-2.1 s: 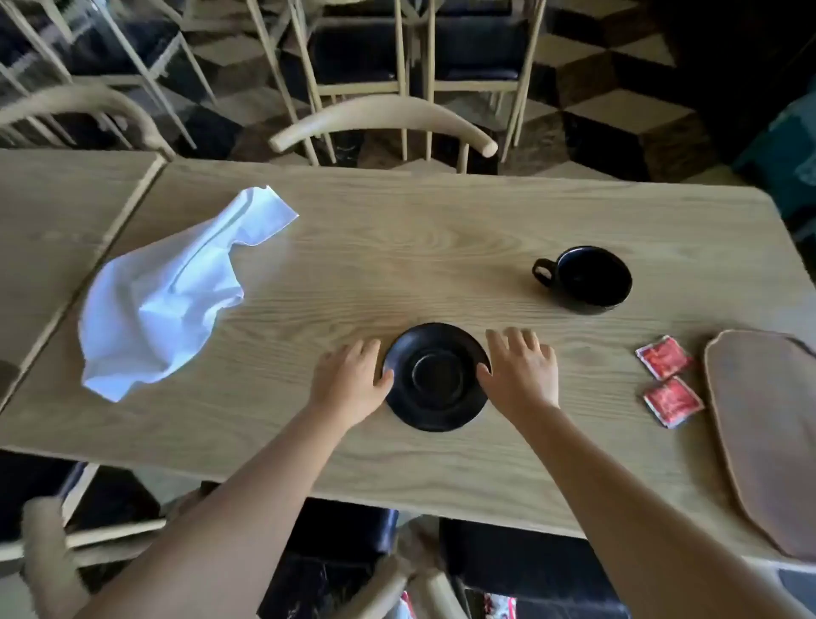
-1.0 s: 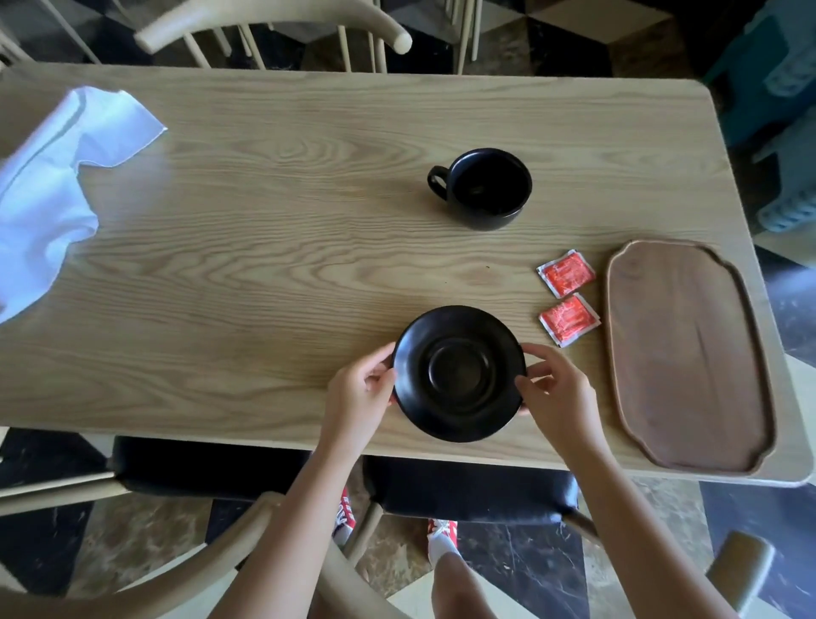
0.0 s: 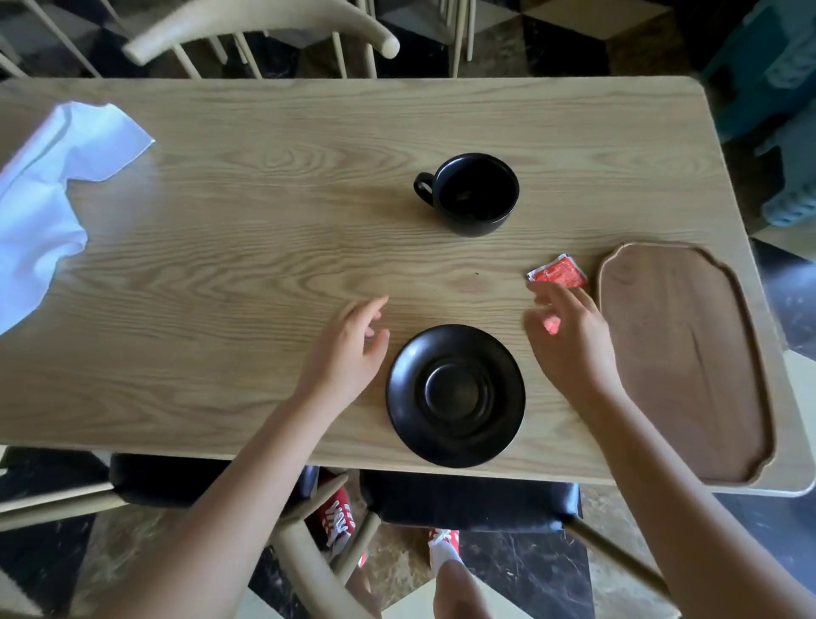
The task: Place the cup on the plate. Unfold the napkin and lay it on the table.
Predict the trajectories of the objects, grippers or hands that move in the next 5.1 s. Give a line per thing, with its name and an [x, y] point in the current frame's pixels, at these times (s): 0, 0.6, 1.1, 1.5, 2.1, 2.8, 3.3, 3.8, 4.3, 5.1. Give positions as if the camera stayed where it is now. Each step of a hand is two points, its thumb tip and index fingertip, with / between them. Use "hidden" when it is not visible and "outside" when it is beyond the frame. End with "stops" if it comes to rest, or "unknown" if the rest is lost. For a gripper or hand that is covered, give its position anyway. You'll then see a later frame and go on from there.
black cup: [474, 193] [474, 193] [471, 233] [473, 255] [465, 377] [462, 387] [457, 390] stops
white cloth napkin: [41, 211] [41, 211] [41, 211] [41, 211] [41, 211] [41, 211] [41, 211] [41, 211] [41, 211] [46, 248]
left hand: [382, 330]/[385, 293] [444, 277]/[469, 220] [439, 232]/[420, 211] [431, 263]/[420, 235] [415, 379]/[415, 349] [414, 391]/[410, 356] [372, 373]/[370, 376] outside outside outside
right hand: [530, 311]/[528, 281] [503, 248]/[498, 208] [498, 230]/[499, 209] [513, 262]/[504, 228] [501, 380]/[498, 348] [508, 388]/[499, 355] [457, 359]/[462, 345] outside outside [67, 331]/[39, 309]

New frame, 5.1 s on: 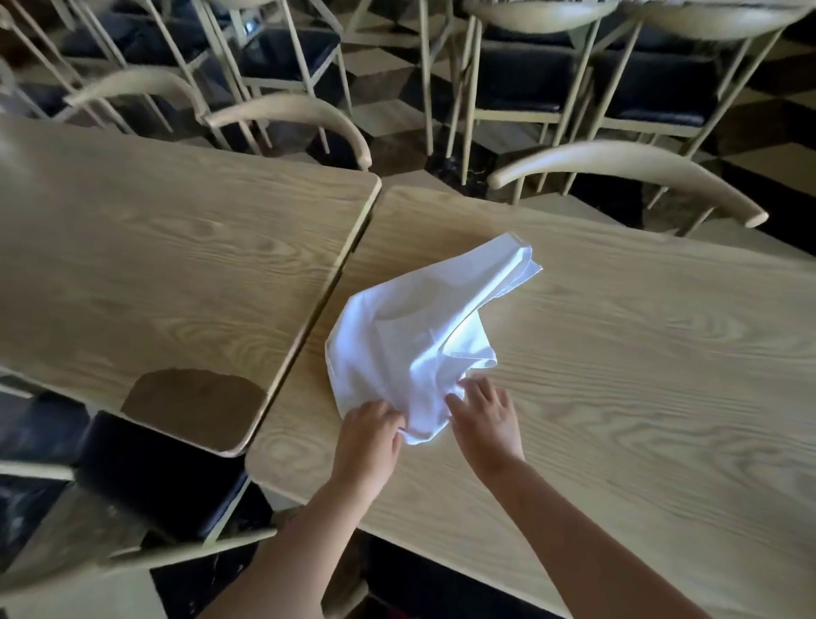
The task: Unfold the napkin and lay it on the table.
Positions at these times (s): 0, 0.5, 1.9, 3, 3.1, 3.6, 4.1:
white cloth napkin: [414, 338] [452, 334] [615, 472] [575, 385] [566, 398] [557, 423] [552, 418]
left hand: [391, 451]/[402, 441] [389, 375]/[382, 363] [546, 229]/[537, 249] [438, 467]/[437, 477] [428, 489]/[425, 502] [409, 522]/[408, 521] [518, 498]/[522, 447]
right hand: [467, 442]/[454, 416] [476, 391]/[475, 399] outside [689, 569]/[674, 569] [664, 594]/[656, 593] outside [555, 509]/[568, 463]

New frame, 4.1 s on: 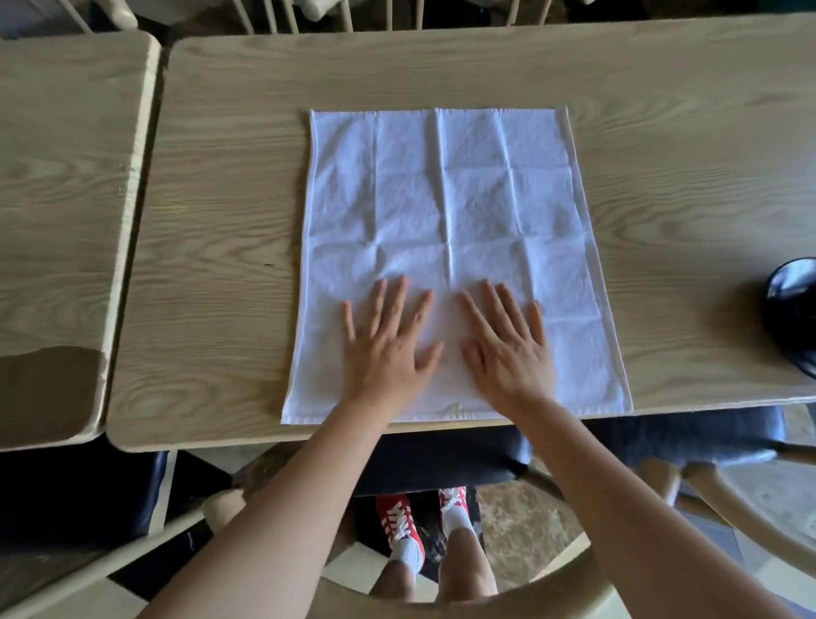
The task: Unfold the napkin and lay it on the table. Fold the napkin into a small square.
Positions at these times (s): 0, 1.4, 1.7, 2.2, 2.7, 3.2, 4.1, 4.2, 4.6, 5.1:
white cloth napkin: [450, 255] [450, 255] [450, 255] [450, 255] [450, 255] [450, 255] [446, 328] [449, 324] [442, 286] [440, 282]
left hand: [432, 343]/[423, 295] [405, 209]/[390, 158] [402, 210]/[388, 158] [403, 203]/[383, 154] [396, 394]/[390, 331] [364, 446]/[371, 389] [319, 452]/[319, 456] [314, 424]/[316, 425] [330, 213]/[337, 216] [337, 193]/[343, 196]
right hand: [468, 338]/[470, 292] [487, 242]/[507, 196] [420, 166]/[419, 129] [528, 133]/[549, 93] [521, 367]/[519, 318] [539, 437]/[524, 376] [603, 433]/[604, 448] [621, 404]/[610, 409] [548, 210]/[547, 209] [532, 194]/[534, 196]

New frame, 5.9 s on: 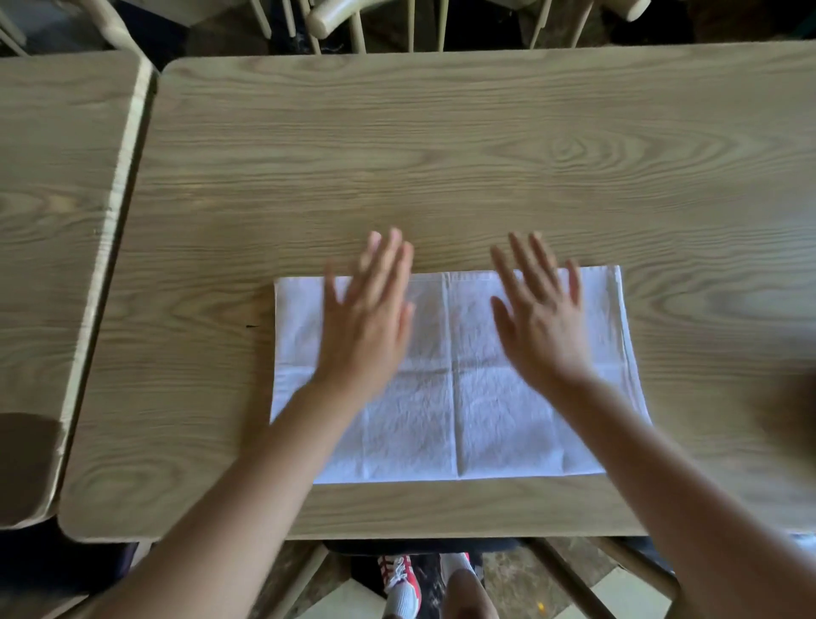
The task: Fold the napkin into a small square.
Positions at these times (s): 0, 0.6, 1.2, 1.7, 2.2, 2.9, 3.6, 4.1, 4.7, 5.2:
white cloth napkin: [453, 373] [453, 373] [453, 373] [453, 373] [453, 373] [451, 401] [397, 382] [381, 397] [409, 407] [427, 430]
left hand: [402, 298]/[401, 248] [347, 330]/[328, 277] [431, 409]/[424, 357] [350, 444]/[330, 385] [509, 477]/[490, 404] [522, 452]/[500, 395] [343, 333]/[336, 332] [284, 370]/[284, 377] [309, 386]/[312, 362] [388, 376]/[392, 329]
right hand: [496, 297]/[497, 253] [567, 314]/[584, 264] [481, 409]/[486, 352] [575, 428]/[593, 370] [647, 480]/[674, 436] [644, 448]/[637, 451] [338, 475]/[328, 469] [286, 501]/[268, 494] [361, 511]/[372, 442] [411, 379]/[425, 329]

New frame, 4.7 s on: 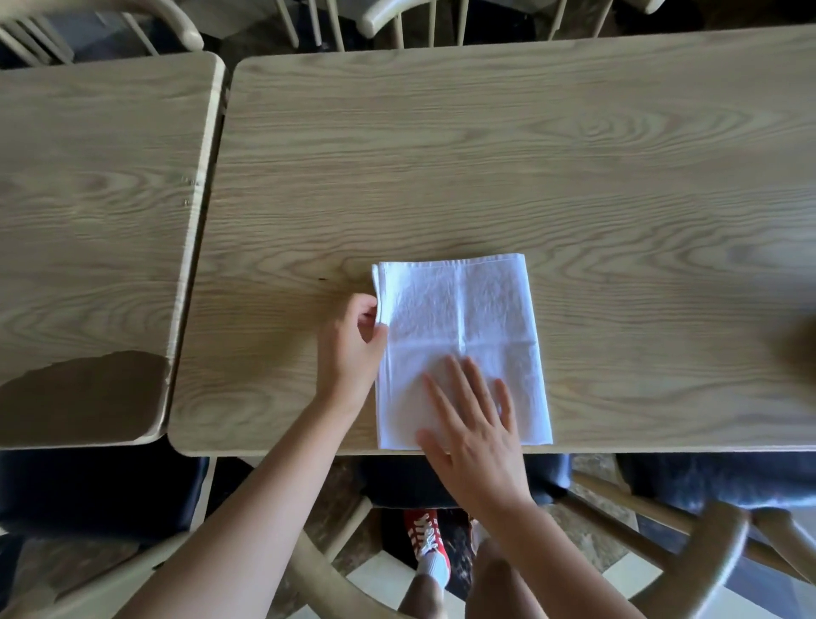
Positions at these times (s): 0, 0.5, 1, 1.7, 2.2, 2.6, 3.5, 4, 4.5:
white cloth napkin: [460, 348] [481, 360] [481, 360] [481, 360] [479, 384] [482, 390] [475, 336] stops
left hand: [377, 326]/[379, 305] [443, 320]/[444, 282] [456, 318]/[438, 271] [443, 419]/[444, 368] [391, 468]/[430, 395] [375, 437]/[422, 396] [399, 347]/[394, 349] [400, 346]/[388, 333] [456, 340]/[461, 295]
right hand: [424, 431]/[431, 375] [465, 320]/[473, 280] [543, 328]/[564, 281] [538, 407]/[549, 358] [561, 490]/[533, 398] [561, 444]/[539, 392] [555, 349]/[552, 361] [551, 348]/[553, 362] [480, 335]/[478, 296]

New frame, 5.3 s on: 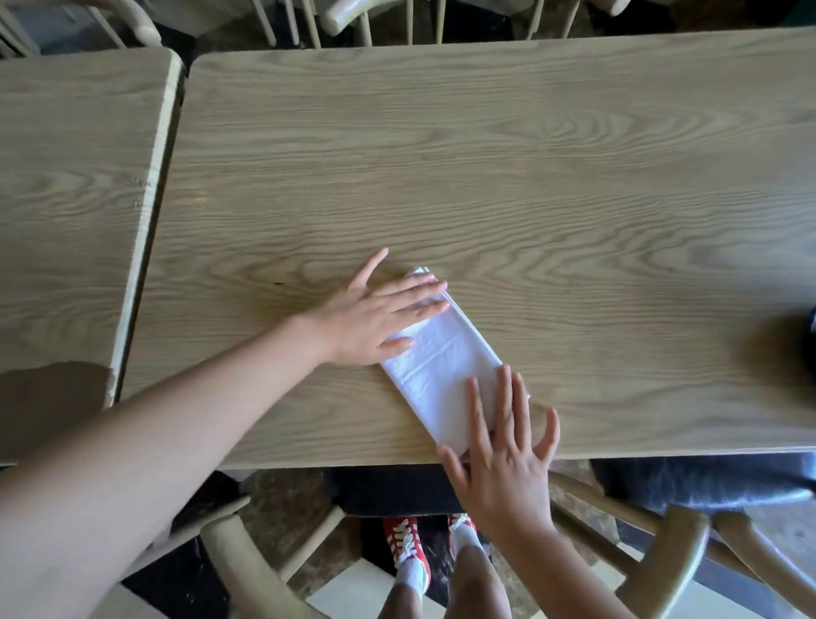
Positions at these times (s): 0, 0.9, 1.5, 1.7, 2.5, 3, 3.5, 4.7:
white cloth napkin: [446, 364] [433, 361] [433, 347] [435, 348] [433, 317] [427, 316] [427, 316] [452, 292]
left hand: [410, 337]/[439, 299] [377, 393]/[408, 365] [386, 397]/[404, 370] [385, 382]/[402, 363] [384, 313]/[387, 330] [415, 319]/[413, 274] [411, 318]/[406, 275] [403, 275]/[402, 246]
right hand: [446, 431]/[477, 382] [452, 440]/[440, 425] [471, 398]/[468, 403] [467, 426]/[469, 383] [469, 323]/[477, 341] [441, 316]/[443, 272] [445, 323]/[447, 275] [496, 287]/[484, 298]

